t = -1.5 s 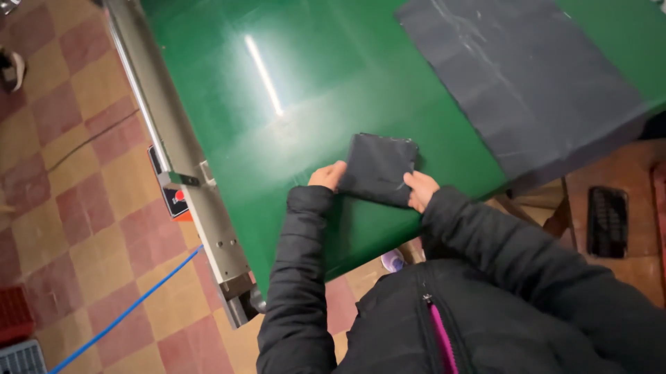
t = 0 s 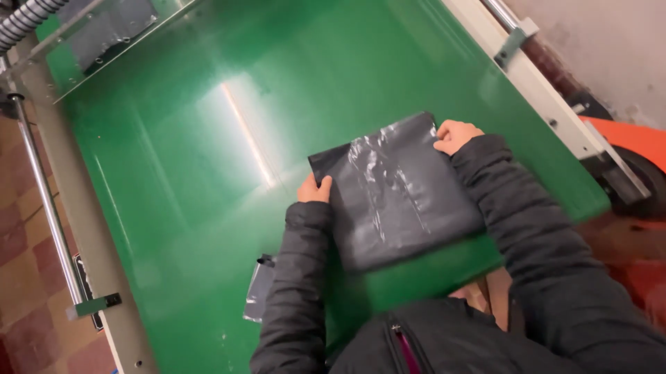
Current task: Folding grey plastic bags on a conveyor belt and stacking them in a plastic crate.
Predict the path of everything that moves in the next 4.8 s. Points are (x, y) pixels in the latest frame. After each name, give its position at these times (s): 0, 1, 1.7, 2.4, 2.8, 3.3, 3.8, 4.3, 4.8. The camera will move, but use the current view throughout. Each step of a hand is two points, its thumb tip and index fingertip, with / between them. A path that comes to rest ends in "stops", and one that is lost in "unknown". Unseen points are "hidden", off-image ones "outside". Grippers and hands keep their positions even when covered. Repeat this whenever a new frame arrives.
grey plastic bag: (395, 194) (409, 210) (449, 222) (443, 234) (316, 253) (308, 269) (569, 333) (570, 326) hidden
left hand: (330, 177)/(321, 172) (340, 214)/(344, 202) (414, 220)/(417, 238) (403, 256)/(390, 250) (291, 247)/(276, 245) (300, 259)/(289, 250) (425, 333)/(433, 322) (393, 322)/(394, 307) (357, 348)/(339, 345)
right hand: (436, 142)/(441, 132) (462, 230)/(454, 223) (451, 270)/(445, 264) (451, 246)/(452, 231) (329, 258)/(336, 237) (324, 272)/(334, 231) outside/(618, 373) (622, 366)/(624, 362) (445, 354)/(441, 327)

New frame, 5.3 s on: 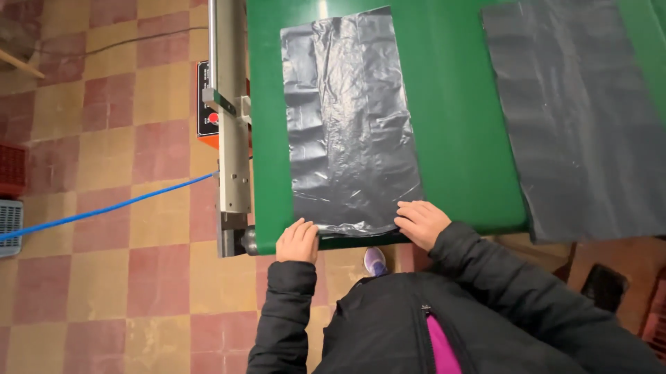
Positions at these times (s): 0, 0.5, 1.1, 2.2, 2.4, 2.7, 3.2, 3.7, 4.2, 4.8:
grey plastic bag: (349, 125) (348, 126) (352, 111) (344, 119) (352, 120) (359, 119) (393, 133) (399, 130) (353, 111) (353, 111)
grey plastic bag: (583, 114) (583, 114) (583, 114) (583, 114) (583, 114) (583, 114) (583, 114) (583, 114) (529, 79) (472, 86)
left hand: (318, 235)/(316, 223) (315, 209)/(312, 203) (294, 85)/(289, 84) (285, 130)/(286, 124) (345, 129)/(334, 105) (352, 162)/(332, 125) (366, 155)/(363, 156) (385, 122)/(369, 116) (516, 159)/(532, 146) (444, 24)/(442, 20)
right hand: (402, 231)/(394, 216) (433, 206)/(425, 203) (371, 51)/(372, 48) (387, 136)/(380, 127) (351, 137)/(351, 104) (375, 131)/(384, 95) (387, 184)/(378, 174) (446, 181)/(431, 185) (526, 195)/(526, 184) (542, 58)/(548, 60)

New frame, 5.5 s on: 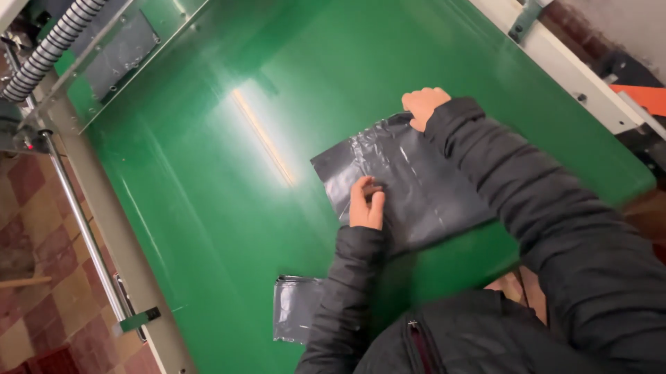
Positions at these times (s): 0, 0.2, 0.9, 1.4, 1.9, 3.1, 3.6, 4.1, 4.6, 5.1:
grey plastic bag: (404, 185) (403, 193) (407, 196) (431, 202) (455, 218) (343, 344) outside (602, 346) (600, 350) hidden
left hand: (372, 190)/(366, 178) (333, 194)/(362, 181) (380, 261)/(375, 260) (396, 201)/(395, 205) (420, 240)/(406, 235) (339, 356)/(331, 348) outside (435, 363)/(437, 348) outside outside
right hand: (415, 126)/(412, 113) (433, 148)/(429, 143) (415, 264)/(398, 240) (460, 230)/(451, 223) (459, 240)/(456, 225) (362, 357)/(354, 321) outside outside (546, 345)/(570, 317) unknown

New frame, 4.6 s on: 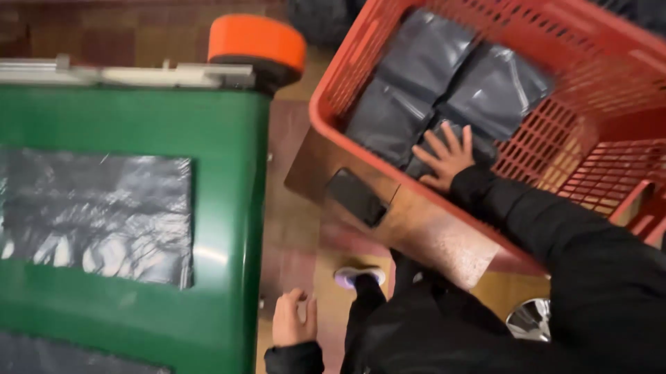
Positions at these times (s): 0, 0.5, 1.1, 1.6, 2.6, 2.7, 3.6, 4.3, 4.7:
grey plastic bag: (68, 356) (68, 356) outside (163, 368) (155, 333) (155, 339) (184, 343) (216, 290) (208, 318)
left hand: (314, 301)/(304, 294) (322, 339)/(292, 337) outside outside (158, 329)/(158, 324) (157, 339)/(172, 317) (248, 356)/(245, 359) (213, 298)/(210, 302) (275, 238)/(259, 220)

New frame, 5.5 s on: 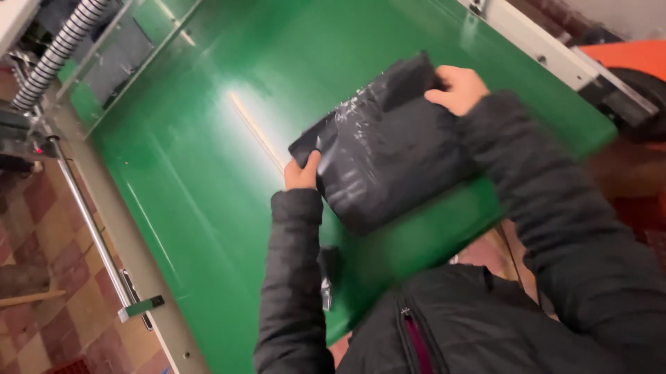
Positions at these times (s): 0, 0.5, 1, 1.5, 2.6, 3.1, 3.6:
grey plastic bag: (385, 148) (387, 168) (377, 174) (393, 161) (440, 176) (317, 251) (316, 241)
left hand: (318, 155)/(317, 149) (313, 156)/(305, 156) (311, 173)/(341, 165) (367, 203)/(341, 183) (404, 178)/(387, 171) (276, 266)/(264, 262) (293, 241)/(278, 238)
right hand: (432, 99)/(434, 89) (385, 100)/(381, 74) (391, 119)/(386, 113) (446, 160)/(436, 157) (451, 198)/(443, 193) (324, 257)/(324, 233) (309, 250)/(314, 225)

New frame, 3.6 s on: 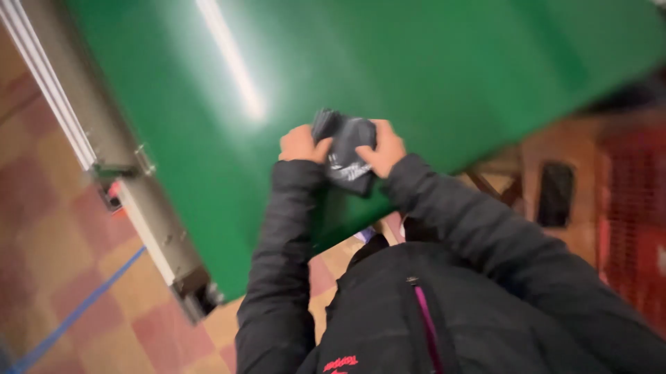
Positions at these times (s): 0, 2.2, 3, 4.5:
grey plastic bag: hidden (247, 87) (235, 141) (311, 125)
left hand: (331, 140)/(311, 135) (354, 225)/(339, 201) (320, 219)/(304, 209) (234, 100)/(228, 103)

